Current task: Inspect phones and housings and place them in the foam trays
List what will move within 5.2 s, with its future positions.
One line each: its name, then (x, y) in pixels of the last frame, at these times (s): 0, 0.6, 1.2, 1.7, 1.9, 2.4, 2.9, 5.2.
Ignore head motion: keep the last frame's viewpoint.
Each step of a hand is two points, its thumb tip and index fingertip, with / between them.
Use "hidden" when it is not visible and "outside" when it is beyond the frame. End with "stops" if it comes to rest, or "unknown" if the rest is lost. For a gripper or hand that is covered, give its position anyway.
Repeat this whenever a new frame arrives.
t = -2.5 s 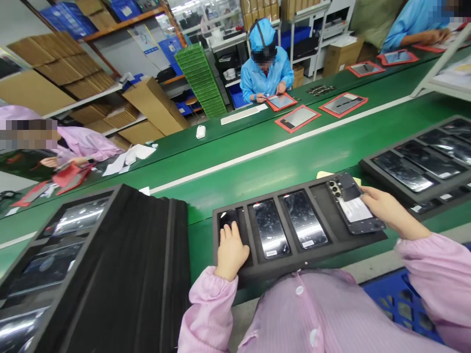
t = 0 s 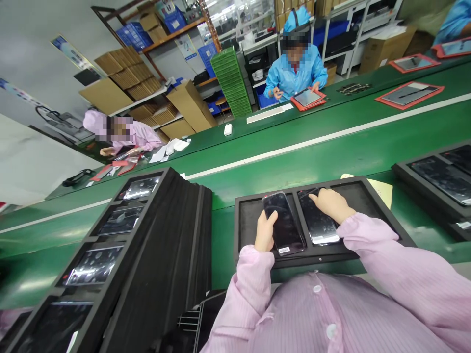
black smartphone: (283, 224) (272, 250) (282, 233) (277, 227) (289, 234) (290, 224) (284, 210) (287, 215)
black smartphone: (284, 227) (265, 254) (280, 237) (276, 231) (288, 237) (290, 229) (284, 214) (287, 218)
black smartphone: (319, 222) (321, 222) (321, 222) (301, 226) (291, 232) (289, 220) (283, 205) (288, 214)
black smartphone: (318, 216) (319, 217) (319, 218) (300, 221) (290, 228) (288, 215) (280, 199) (284, 206)
left hand: (279, 210)/(277, 210) (260, 224)/(269, 223) (273, 218)/(270, 218) (274, 209)/(275, 213) (281, 213)/(278, 213) (267, 201)/(275, 216) (290, 232)/(274, 200) (291, 223)/(275, 207)
right hand: (309, 197)/(320, 198) (308, 202)/(321, 201) (311, 202)/(319, 206) (299, 204)/(294, 203) (291, 213)/(292, 207) (287, 226)/(284, 213) (286, 219)/(282, 189) (282, 214)/(283, 200)

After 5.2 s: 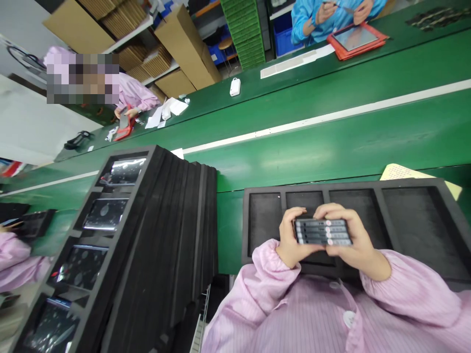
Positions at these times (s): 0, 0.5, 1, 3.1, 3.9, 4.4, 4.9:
black smartphone: (322, 235) (308, 260) (320, 263) (335, 277) (335, 277) (333, 224) (338, 285)
black smartphone: (324, 241) (297, 260) (306, 260) (338, 286) (338, 284) (326, 229) (327, 288)
black smartphone: (322, 229) (317, 254) (330, 258) (332, 270) (332, 270) (337, 214) (342, 263)
black smartphone: (321, 224) (330, 260) (351, 266) (330, 259) (330, 258) (350, 213) (363, 275)
left hand: (329, 249)/(303, 216) (316, 225)/(328, 239) (305, 222)/(308, 216) unknown
right hand: (325, 247)/(325, 221) (332, 217)/(315, 202) (372, 264)/(345, 247) (340, 296)/(329, 253) (338, 296)/(327, 252) (362, 216)/(346, 205) (368, 318)/(387, 317)

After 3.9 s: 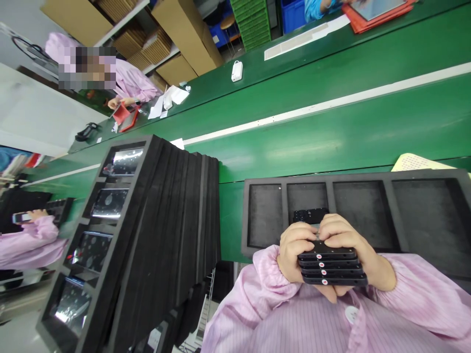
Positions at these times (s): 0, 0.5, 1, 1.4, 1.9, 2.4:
black smartphone: (333, 274) (332, 215) (333, 271) (348, 255) (297, 230) (265, 214)
black smartphone: (335, 281) (321, 215) (316, 255) (333, 244) (294, 229) (263, 218)
black smartphone: (330, 265) (340, 208) (341, 259) (353, 248) (343, 223) (343, 223)
black smartphone: (328, 254) (354, 208) (361, 271) (371, 257) (405, 224) (460, 224)
right hand: (334, 293)/(326, 248) (367, 212)/(350, 198) (365, 315)/(386, 318) (358, 258)/(364, 244) (420, 238)/(416, 208) outside/(462, 211)

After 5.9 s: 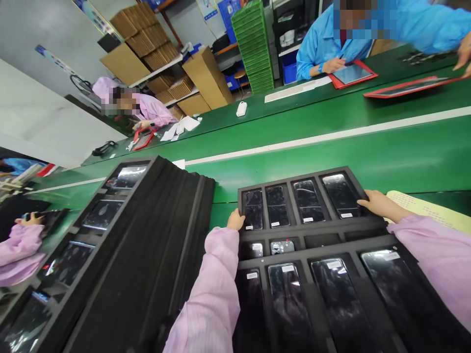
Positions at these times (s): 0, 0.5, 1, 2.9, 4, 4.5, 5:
black phone with white label: (252, 312) (252, 312) (258, 305) outside outside outside outside
black phone with white label: (291, 308) (291, 308) (291, 308) outside outside outside outside
black phone with white label: (344, 302) (344, 302) (344, 302) outside outside outside outside
black phone with white label: (405, 296) (405, 296) hidden outside outside outside outside
left hand: (246, 211)/(243, 210) (216, 308)/(217, 302) (247, 294)/(244, 297) unknown

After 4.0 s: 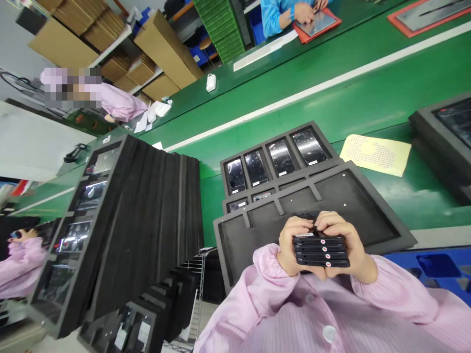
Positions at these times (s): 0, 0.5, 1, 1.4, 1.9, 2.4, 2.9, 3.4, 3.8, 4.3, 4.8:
black phone with white label: (322, 263) (324, 269) (325, 266) (325, 259) (313, 226) (299, 257) (322, 253) (322, 262) (323, 265) stops
black phone with white label: (322, 256) (321, 260) (322, 256) (322, 250) (312, 219) (307, 264) (314, 249) (315, 253) (315, 254) (312, 252) (312, 249)
black phone with white label: (320, 248) (321, 255) (322, 251) (322, 245) (312, 212) (319, 260) (316, 239) (317, 249) (318, 252) stops
black phone with white label: (319, 240) (319, 245) (320, 242) (320, 236) (311, 205) (328, 262) (312, 234) (314, 241) stops
right hand: (327, 276)/(325, 236) (329, 280)/(325, 240) (325, 274)/(326, 235) (327, 268)/(323, 230) (327, 243)/(317, 205) (339, 259)/(317, 235) (311, 259)/(310, 231) (318, 266)/(315, 239) stops

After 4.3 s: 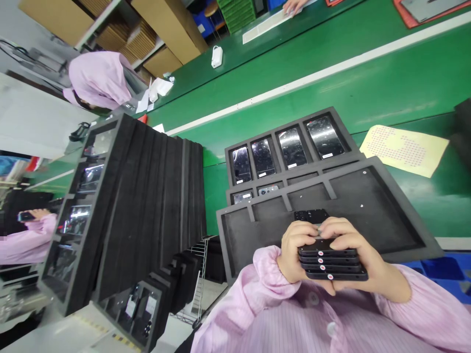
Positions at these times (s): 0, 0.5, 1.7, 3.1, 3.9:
black phone with white label: (336, 277) (336, 274) (292, 242) (312, 227) (247, 243)
black phone with white label: (333, 268) (333, 264) (295, 260) (262, 256) (262, 256)
black phone with white label: (330, 261) (330, 258) (304, 237) (351, 199) (315, 222)
black phone with white label: (327, 251) (327, 249) (310, 232) (373, 197) (372, 218)
left hand: (331, 280)/(316, 243) (329, 278)/(315, 241) (294, 230)/(293, 233) (303, 226)/(291, 206) (238, 239)/(236, 225)
right hand: (335, 282)/(330, 250) (333, 281)/(330, 249) (300, 243)/(302, 207) (353, 214)/(374, 193) (307, 228)/(321, 212)

